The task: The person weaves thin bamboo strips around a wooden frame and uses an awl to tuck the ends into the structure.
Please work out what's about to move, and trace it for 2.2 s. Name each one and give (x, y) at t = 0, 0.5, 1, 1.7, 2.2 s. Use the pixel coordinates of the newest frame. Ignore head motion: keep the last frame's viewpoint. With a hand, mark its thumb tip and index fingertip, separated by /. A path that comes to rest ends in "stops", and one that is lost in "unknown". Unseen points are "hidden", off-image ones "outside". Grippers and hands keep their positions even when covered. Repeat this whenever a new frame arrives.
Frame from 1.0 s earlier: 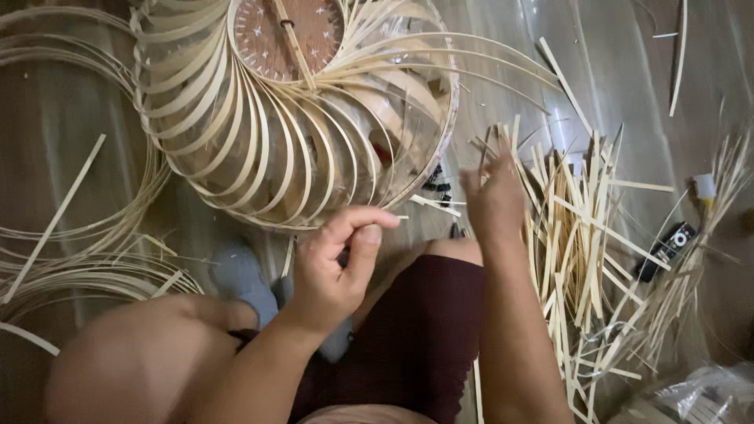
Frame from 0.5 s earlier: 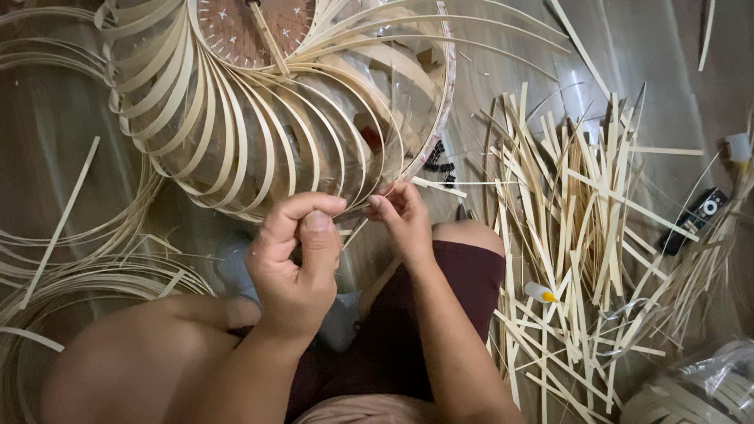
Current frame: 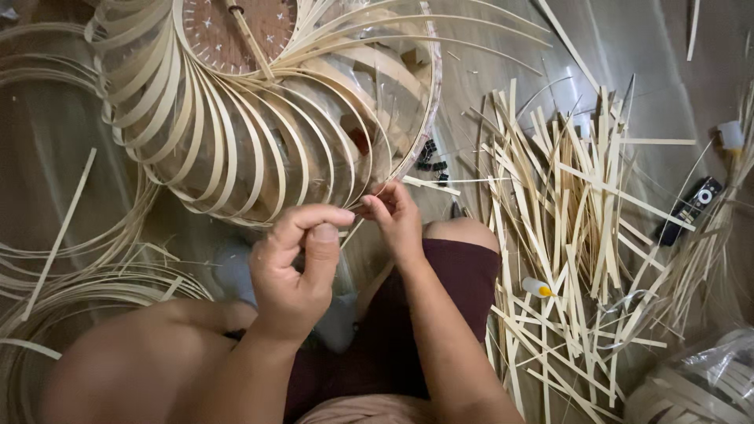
large spiral bamboo weave on round wooden frame: (262, 80) (262, 80) (262, 80) (283, 78) (285, 76)
awl with long blade and dark handle: hidden hidden (413, 183) (423, 182) (394, 196)
left hand: (329, 221)/(340, 213) (383, 240)/(395, 237) (299, 223)/(289, 197) (314, 212)/(285, 194) (280, 200)/(258, 186)
right hand: (369, 199)/(374, 194) (377, 245)/(379, 234) (412, 174)/(399, 173) (436, 157)/(424, 158) (401, 176)/(404, 165)

